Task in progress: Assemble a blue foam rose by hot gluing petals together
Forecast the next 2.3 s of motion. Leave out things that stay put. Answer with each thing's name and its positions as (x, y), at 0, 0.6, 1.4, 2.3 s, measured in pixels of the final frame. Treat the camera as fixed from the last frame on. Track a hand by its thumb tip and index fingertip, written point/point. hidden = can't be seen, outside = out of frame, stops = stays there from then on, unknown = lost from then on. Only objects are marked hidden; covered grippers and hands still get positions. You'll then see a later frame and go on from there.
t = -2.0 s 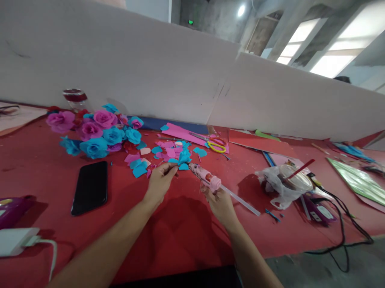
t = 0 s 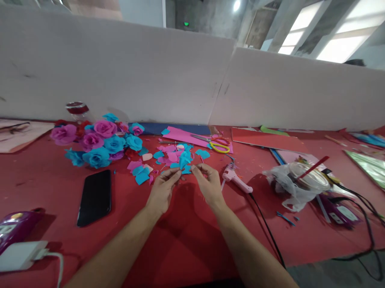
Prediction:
blue foam rose: (185, 160) (188, 161) (186, 167) (171, 166)
left hand: (182, 173)/(181, 170) (185, 174)/(187, 170) (183, 176)/(183, 172) (174, 171)/(171, 173)
right hand: (193, 167)/(190, 174) (184, 170)/(186, 172) (183, 176)/(184, 173) (203, 161)/(196, 166)

